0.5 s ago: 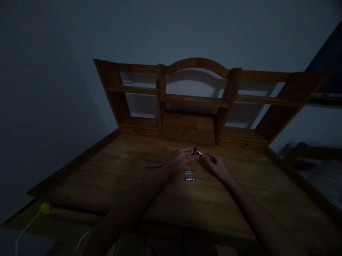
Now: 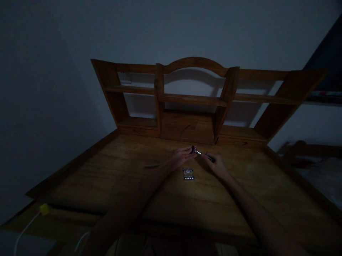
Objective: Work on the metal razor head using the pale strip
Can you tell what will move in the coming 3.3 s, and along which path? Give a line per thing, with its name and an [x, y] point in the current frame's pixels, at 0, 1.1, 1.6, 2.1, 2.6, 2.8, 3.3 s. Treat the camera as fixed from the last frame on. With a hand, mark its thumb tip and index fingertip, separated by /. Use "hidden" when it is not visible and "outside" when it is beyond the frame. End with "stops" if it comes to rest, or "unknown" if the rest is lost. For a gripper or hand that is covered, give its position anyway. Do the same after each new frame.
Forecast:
right hand: [202, 156]/[206, 163] [203, 157]/[205, 164] [203, 157]/[204, 163] [203, 157]/[204, 162] [201, 158]/[198, 161] stops

